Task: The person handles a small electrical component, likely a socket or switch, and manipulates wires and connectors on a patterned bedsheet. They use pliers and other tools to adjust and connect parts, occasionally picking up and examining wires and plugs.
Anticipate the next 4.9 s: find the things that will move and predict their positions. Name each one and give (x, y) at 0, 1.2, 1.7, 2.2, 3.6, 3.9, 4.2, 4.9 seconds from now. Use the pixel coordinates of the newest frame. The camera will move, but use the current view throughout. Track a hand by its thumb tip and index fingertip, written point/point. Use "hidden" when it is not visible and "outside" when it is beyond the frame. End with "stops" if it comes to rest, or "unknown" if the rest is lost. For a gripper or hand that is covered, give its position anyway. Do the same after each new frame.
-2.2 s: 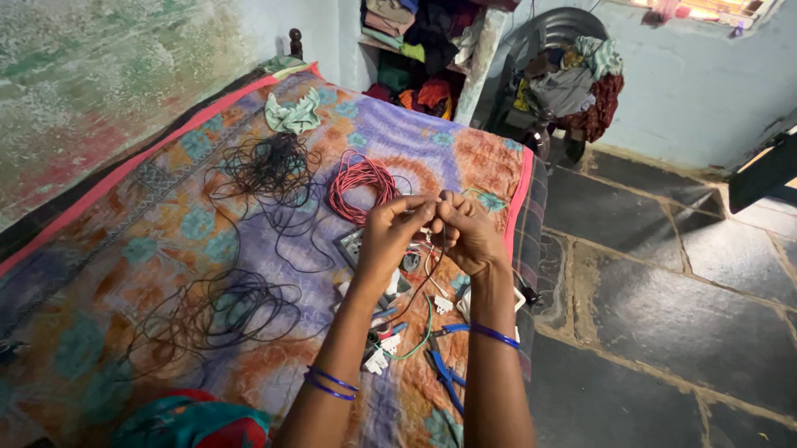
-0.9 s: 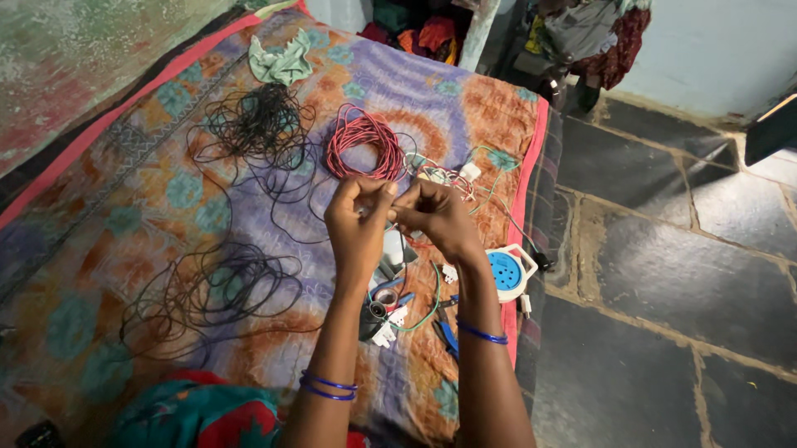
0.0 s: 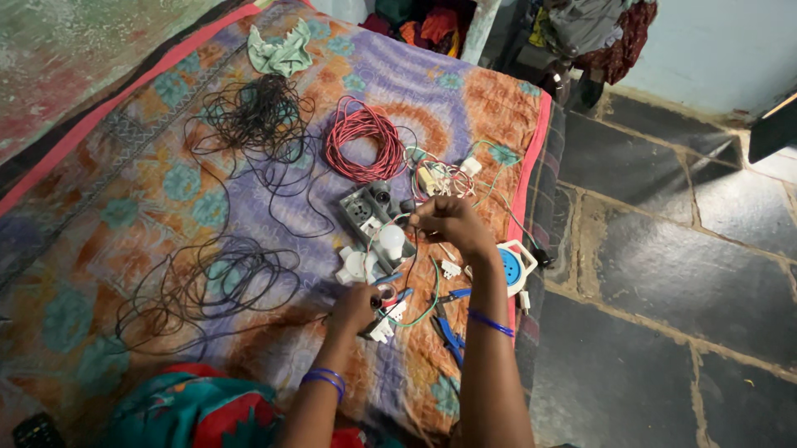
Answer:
grey round bulb holder: (372, 306) (364, 210) (374, 205) (383, 206) (403, 202) (403, 203) (403, 215) (384, 217)
long loosely looped black wire: (413, 259) (424, 271) (432, 266) (439, 268) (453, 271) (449, 270) (439, 270) (420, 281)
left hand: (371, 305)/(379, 294) (333, 195)/(360, 178) (343, 192)/(372, 190) (353, 195)/(377, 194) (361, 186)/(389, 189) (358, 191)/(386, 189) (358, 193)/(376, 181) (348, 194)/(360, 171)
right hand: (418, 219)/(417, 221) (395, 229)/(398, 228) (405, 222)/(407, 224) (413, 223)/(415, 223) (432, 221)/(438, 220) (434, 219)/(437, 219) (428, 221)/(429, 223) (404, 209)/(398, 197)

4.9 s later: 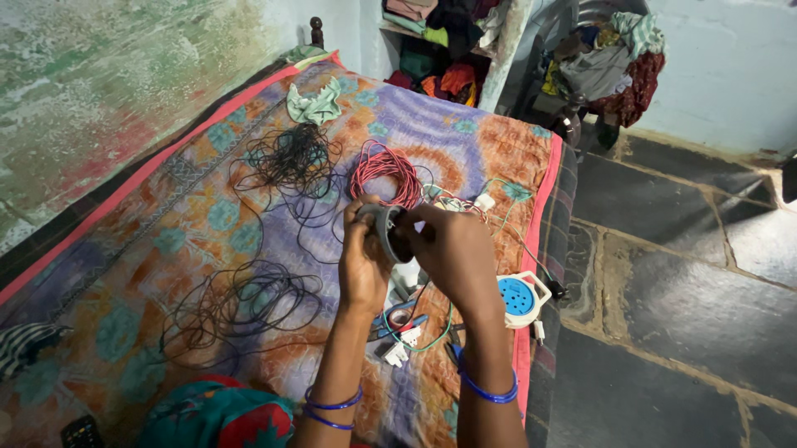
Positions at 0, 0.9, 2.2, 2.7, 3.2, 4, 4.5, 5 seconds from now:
grey round bulb holder: (389, 231) (408, 204) (395, 216) (394, 213) (383, 211) (390, 209) (389, 201) (408, 252)
long loosely looped black wire: (422, 292) (389, 266) (391, 285) (376, 300) (363, 306) (344, 314) (387, 312) (420, 295)
left hand: (361, 217)/(372, 199) (401, 202)/(397, 171) (403, 200)/(373, 176) (407, 202)/(373, 176) (395, 207)/(374, 181) (371, 198)/(371, 171) (387, 191)/(372, 167) (407, 242)/(393, 223)
right hand: (408, 229)/(403, 218) (428, 206)/(432, 200) (410, 213)/(413, 204) (411, 216)/(416, 210) (397, 215)/(404, 208) (398, 214)/(405, 206) (393, 214)/(400, 207) (527, 219)/(529, 216)

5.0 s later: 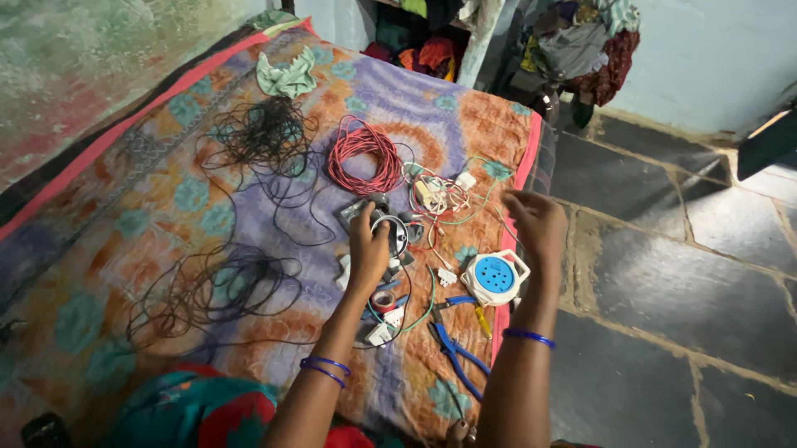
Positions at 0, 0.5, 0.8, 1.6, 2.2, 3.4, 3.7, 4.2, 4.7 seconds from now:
grey round bulb holder: (387, 233) (384, 247) (377, 251) (355, 259) (340, 276) (336, 262) stops
long loosely looped black wire: (407, 286) (402, 302) (400, 305) (393, 312) (279, 337) stops
short green wire: (430, 306) (430, 306) (429, 303) (423, 298) (439, 269) (418, 253) (415, 252) (420, 254) (426, 254)
left hand: (386, 223)/(372, 203) (376, 238)/(369, 220) (369, 241)/(365, 225) (347, 245)/(343, 234) (343, 260)/(337, 255) (404, 208)/(401, 210) (394, 203)/(399, 208) (393, 203)/(389, 214) (388, 204)/(381, 203)
right hand: (509, 197)/(511, 195) (458, 273)/(463, 270) (449, 279)/(452, 267) (424, 261)/(430, 261) (442, 221)/(441, 230) (403, 221)/(406, 221) (402, 222)/(401, 221) stops

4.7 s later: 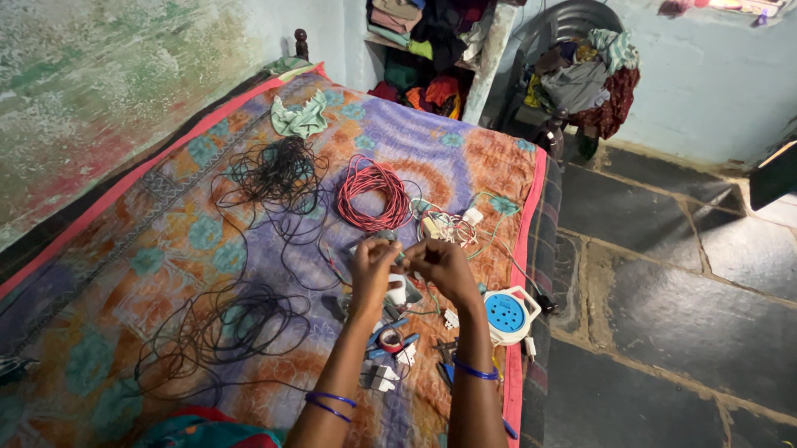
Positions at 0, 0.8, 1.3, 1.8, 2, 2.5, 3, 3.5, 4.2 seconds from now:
left hand: (396, 247)/(389, 245) (400, 246)/(394, 243) (401, 246)/(401, 240) (401, 248)/(400, 251) (391, 243)/(401, 245) (402, 251)/(409, 249) (401, 252)/(409, 251) (401, 252)/(401, 242) (402, 252)/(400, 241)

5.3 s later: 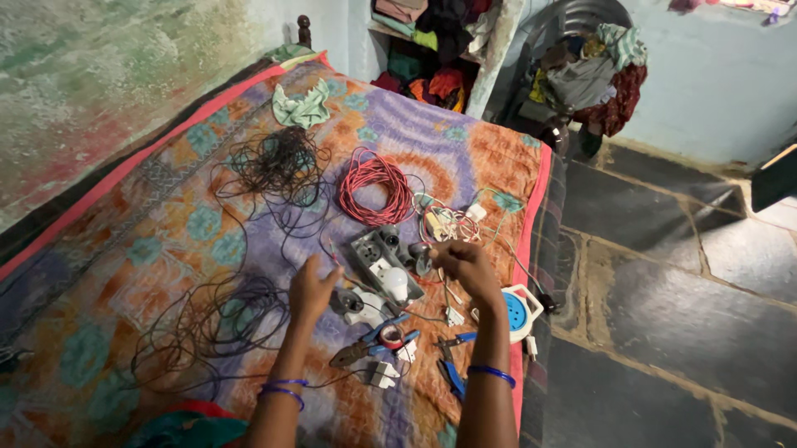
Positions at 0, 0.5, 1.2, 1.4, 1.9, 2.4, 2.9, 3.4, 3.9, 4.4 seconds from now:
grey round bulb holder: (347, 302) (347, 302) (347, 302) (337, 302) (339, 307) (360, 283) (370, 275) (373, 279) (382, 282) (386, 280)
long loosely looped black wire: (336, 382) (336, 382) (336, 382) (336, 382) (343, 380) (403, 348) (398, 319) (399, 323) (395, 328) (388, 331)
short green wire: (445, 297) (437, 301) (440, 302) (433, 300) (418, 308) (410, 313) (423, 310) (421, 311) (422, 303) (421, 303)
left hand: (342, 270)/(319, 254) (330, 322)/(304, 308) (349, 298)/(343, 294) (342, 293)/(340, 301) (344, 300)/(339, 300) (352, 289)/(351, 278) (360, 271)/(363, 261) (372, 267)/(375, 260) (377, 263)/(381, 264) (378, 253)/(385, 258)
right hand: (434, 254)/(432, 257) (421, 264)/(422, 270) (427, 265)/(429, 271) (418, 266)/(418, 271) (397, 273)/(397, 274) (387, 278)/(388, 278) (399, 269)/(399, 260) (405, 268)/(400, 258) (407, 260)/(406, 252) (406, 257)/(406, 254)

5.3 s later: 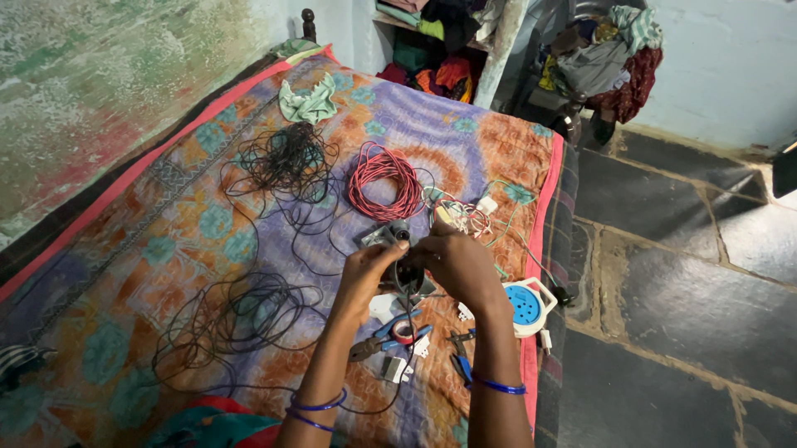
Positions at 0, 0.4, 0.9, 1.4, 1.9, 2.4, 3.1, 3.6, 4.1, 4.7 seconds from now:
grey round bulb holder: (406, 273) (402, 272) (398, 267) (392, 261) (385, 240) (385, 242) (366, 213) (351, 253) (352, 285) (365, 278)
long loosely looped black wire: (411, 326) (409, 324) (414, 321) (415, 313) (415, 305) (409, 298) (411, 292) (416, 307) (424, 310) (392, 344)
short green wire: (405, 299) (401, 291) (405, 296) (402, 288) (385, 278) (382, 296) (394, 284) (377, 303) (371, 347) (356, 336)
left hand: (401, 246)/(404, 253) (398, 244)/(401, 254) (396, 248)/(400, 254) (380, 242)/(381, 246) (359, 234)/(366, 228) (358, 235)/(383, 231) (351, 208)/(359, 201) (335, 243)/(350, 247) (354, 270)/(352, 267) (359, 264)/(368, 268)
right hand: (419, 260)/(416, 254) (415, 253)/(411, 254) (412, 255)/(414, 257) (418, 262)/(418, 258) (399, 261)/(396, 253) (401, 249)/(404, 253) (399, 271)/(395, 266) (413, 254)/(406, 254) (412, 272)/(407, 273) (390, 318)/(386, 313)

